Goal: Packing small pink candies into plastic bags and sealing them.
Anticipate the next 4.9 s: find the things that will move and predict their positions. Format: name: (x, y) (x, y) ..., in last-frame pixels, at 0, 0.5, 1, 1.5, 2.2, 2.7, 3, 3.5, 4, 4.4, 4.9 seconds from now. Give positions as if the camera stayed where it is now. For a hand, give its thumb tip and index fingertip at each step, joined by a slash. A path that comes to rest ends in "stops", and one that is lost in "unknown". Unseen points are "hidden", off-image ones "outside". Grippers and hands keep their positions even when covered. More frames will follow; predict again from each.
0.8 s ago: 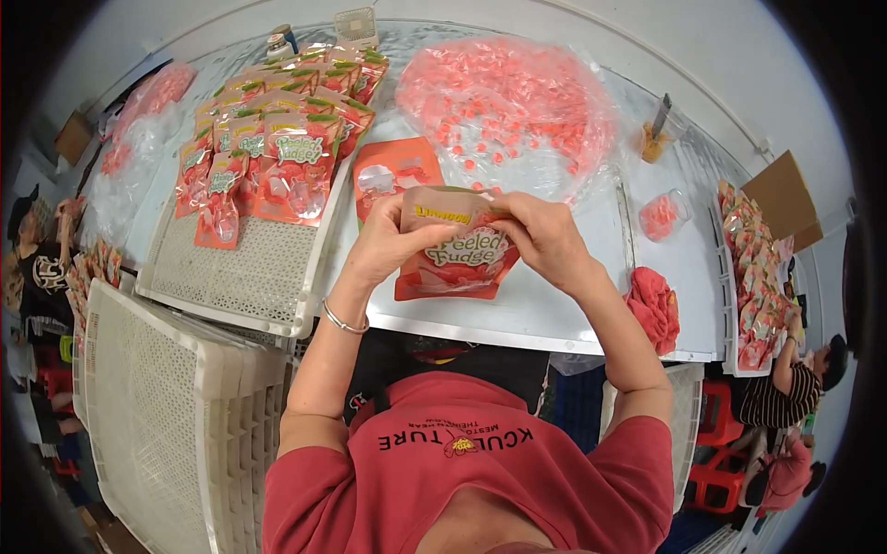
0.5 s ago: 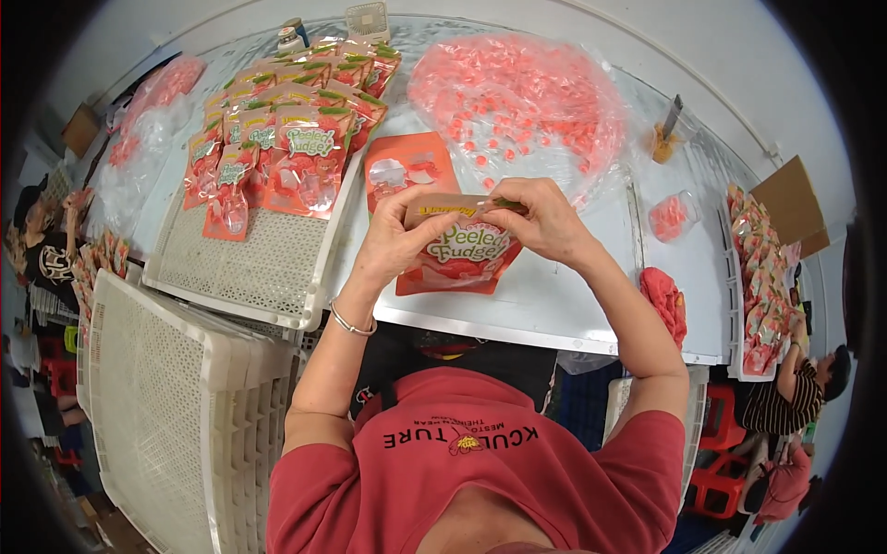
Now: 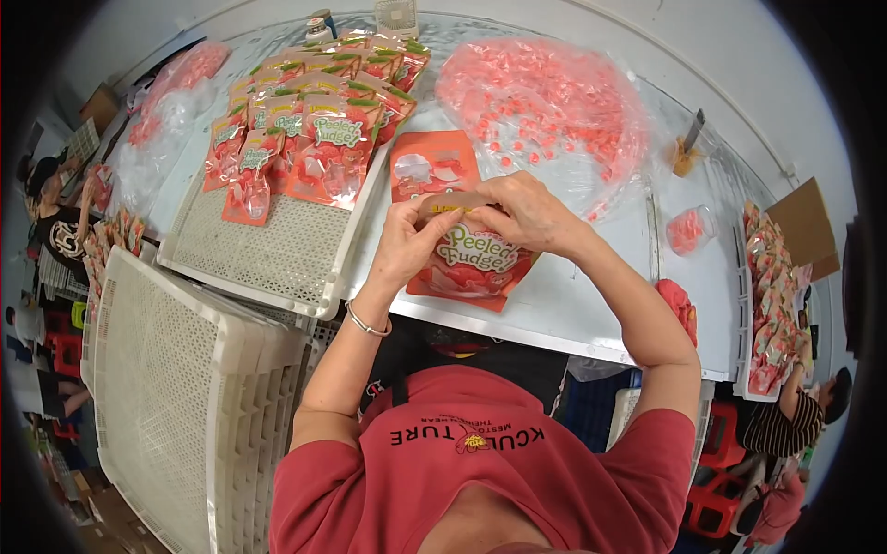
filled red Peeled Fudge pouch: (468, 251) (441, 231) (407, 223) (356, 214) (306, 166) (298, 153) (301, 164) stops
empty red Peeled Fudge pouch: (432, 166) (432, 166) (432, 166) (432, 166) (432, 166) (432, 166) (432, 166) (439, 177) (437, 188) (425, 198) (434, 228)
handful of wrapped pink candies: hidden hidden hidden hidden (526, 194) (515, 189) (549, 239) (568, 255) stops
left hand: (461, 216)/(464, 204) (437, 197)/(438, 183) (400, 186)/(405, 178) (334, 191)/(344, 190) (312, 171)/(264, 160) (313, 163)/(287, 140) (425, 244)/(429, 231) (452, 214)/(438, 216) (442, 212)/(433, 221) (453, 211)/(454, 203) (437, 233)/(432, 241)
right hand: (479, 214)/(476, 202) (468, 197)/(462, 188) (442, 197)/(437, 186) (393, 179)/(388, 169) (356, 142)/(360, 117) (500, 202)/(509, 183) (526, 243)/(531, 226) (479, 220)/(476, 206) (474, 252)/(477, 250) (466, 252)/(466, 242) (564, 240)/(571, 230)

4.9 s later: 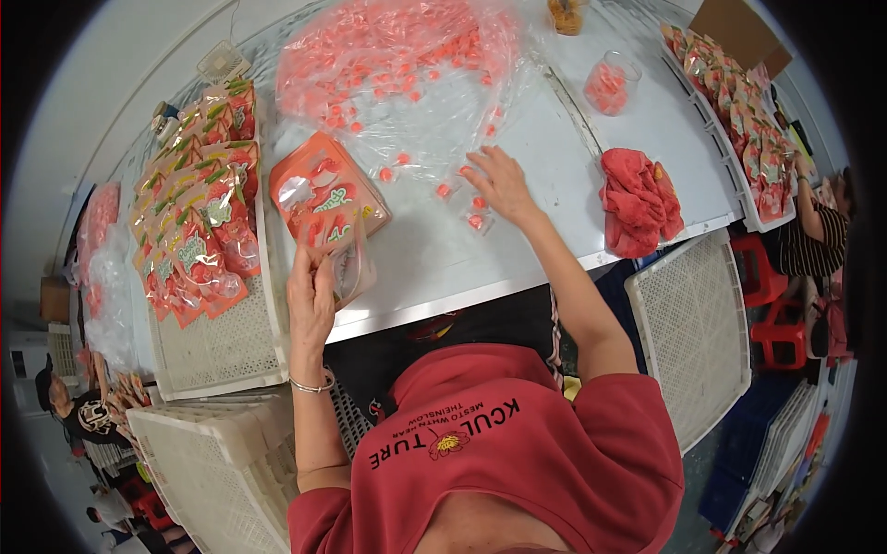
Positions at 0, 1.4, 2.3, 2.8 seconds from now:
empty red Peeled Fudge pouch: (333, 247) (297, 292) (291, 285) (299, 289)
left hand: (325, 260)/(326, 268) (283, 300)/(287, 304) (283, 296)/(286, 294) (289, 298)/(293, 309)
right hand: (475, 173)/(479, 157) (449, 206)/(455, 194) (535, 63)/(529, 57) (460, 162)/(449, 156)

